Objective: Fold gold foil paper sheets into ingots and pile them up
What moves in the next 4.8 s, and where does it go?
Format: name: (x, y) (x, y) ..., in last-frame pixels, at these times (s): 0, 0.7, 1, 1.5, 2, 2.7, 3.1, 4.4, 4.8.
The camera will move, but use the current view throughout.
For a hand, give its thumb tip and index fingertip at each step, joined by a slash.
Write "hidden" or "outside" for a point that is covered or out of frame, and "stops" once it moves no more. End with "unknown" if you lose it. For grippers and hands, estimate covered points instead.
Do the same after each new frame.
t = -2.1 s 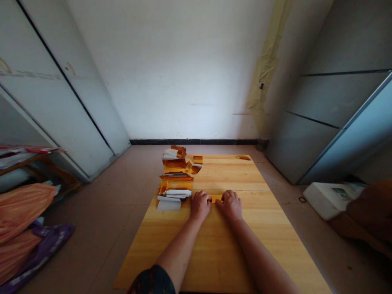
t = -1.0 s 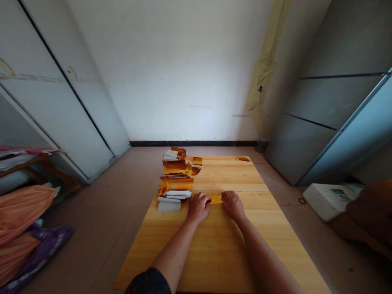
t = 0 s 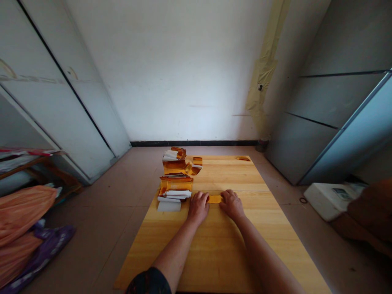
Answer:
left hand: (206, 203)/(210, 194) (205, 203)/(209, 198) (205, 205)/(209, 206) (207, 208)/(210, 208) (206, 202)/(206, 206) (204, 204)/(205, 205) (203, 203)/(204, 204) (207, 210)/(212, 209) (207, 210)/(211, 209)
right hand: (223, 202)/(221, 196) (224, 201)/(222, 199) (225, 204)/(222, 203) (224, 207)/(221, 208) (223, 201)/(224, 205) (223, 201)/(224, 204) (223, 201)/(224, 202) stops

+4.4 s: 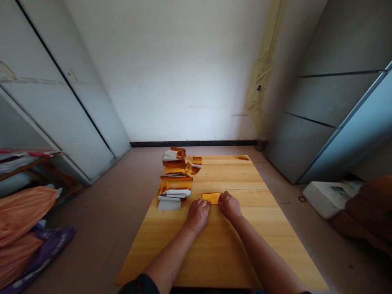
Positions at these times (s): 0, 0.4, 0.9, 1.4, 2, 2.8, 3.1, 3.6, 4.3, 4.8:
left hand: (207, 209)/(211, 208) (207, 209)/(211, 208) (207, 209)/(211, 208) (207, 209)/(210, 209) (206, 203)/(207, 202) (203, 204)/(206, 202) (203, 207)/(207, 208) (205, 207)/(207, 203) (203, 205)/(204, 190) (201, 206)/(207, 204)
right hand: (221, 200)/(220, 202) (217, 202)/(220, 201) (230, 202)/(225, 203) (215, 200)/(211, 200) (216, 199)/(213, 200) (217, 205)/(212, 202) (218, 205)/(216, 207) (222, 205)/(218, 188) (219, 204)/(218, 194) (221, 206)/(218, 200)

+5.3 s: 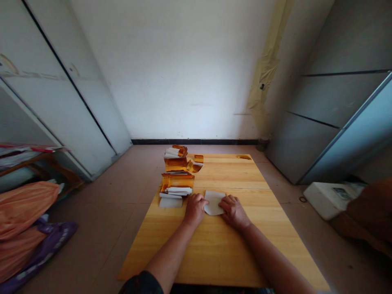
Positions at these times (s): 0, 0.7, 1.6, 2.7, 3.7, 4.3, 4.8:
left hand: (201, 204)/(209, 203) (210, 204)/(210, 208) (211, 205)/(216, 207) (209, 211)/(217, 206) (207, 212)/(214, 205) stops
right hand: (222, 211)/(219, 208) (222, 207)/(219, 206) (222, 196)/(219, 193) (216, 205)/(214, 203) (219, 208)/(217, 207) (217, 202)/(218, 203) (217, 198)/(216, 200)

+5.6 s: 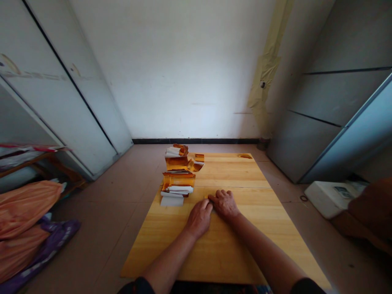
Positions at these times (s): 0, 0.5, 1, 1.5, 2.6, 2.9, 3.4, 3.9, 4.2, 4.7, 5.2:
left hand: (207, 210)/(213, 206) (207, 210)/(211, 207) (207, 210)/(212, 206) (207, 211)/(212, 207) (206, 212)/(210, 207) (207, 213)/(210, 206) (211, 209)/(213, 199) (213, 211)/(214, 202) (215, 212)/(214, 202) (212, 212)/(213, 205) (210, 206)/(213, 208)
right hand: (212, 201)/(210, 198) (211, 202)/(208, 196) (212, 204)/(208, 196) (212, 205)/(207, 197) (209, 205)/(207, 198) (217, 207)/(215, 198) (217, 207)/(216, 198) (225, 210)/(222, 197) (221, 210)/(218, 204) (221, 205)/(218, 204) (220, 206)/(218, 203)

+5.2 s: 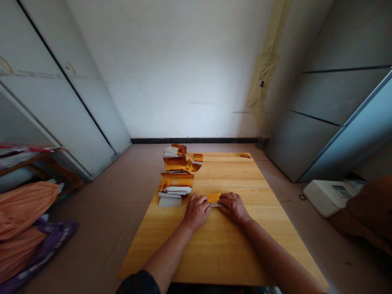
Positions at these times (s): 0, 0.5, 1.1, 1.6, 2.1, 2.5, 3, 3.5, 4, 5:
left hand: (209, 206)/(212, 208) (207, 202)/(211, 203) (203, 204)/(209, 198) (205, 203)/(210, 198) (204, 203)/(209, 198) (205, 204)/(208, 203) (204, 205)/(208, 202) (210, 207)/(213, 199) stops
right hand: (218, 207)/(217, 203) (221, 200)/(220, 202) (223, 201)/(220, 202) (224, 200)/(221, 201) (223, 200)/(221, 201) (224, 201)/(220, 200) (225, 201)/(221, 201) (224, 202)/(221, 202) (222, 204)/(220, 207) (221, 200)/(221, 203)

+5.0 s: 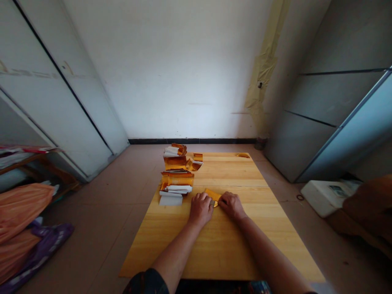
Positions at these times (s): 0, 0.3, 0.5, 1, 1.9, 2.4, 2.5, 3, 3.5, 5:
left hand: (211, 205)/(212, 202) (210, 205)/(211, 201) (210, 205)/(211, 201) (213, 200)/(211, 201) (213, 204)/(211, 200) (212, 205)/(211, 200) (212, 206)/(211, 201) (211, 206)/(211, 200) (208, 202)/(214, 202) (214, 209)/(213, 213)
right hand: (220, 200)/(220, 203) (220, 200)/(220, 203) (220, 201)/(220, 202) (221, 200)/(220, 202) (222, 202)/(219, 202) (224, 203)/(219, 202) (221, 203)/(219, 202) (224, 201)/(219, 201) (220, 207)/(218, 208) (218, 208)/(218, 210)

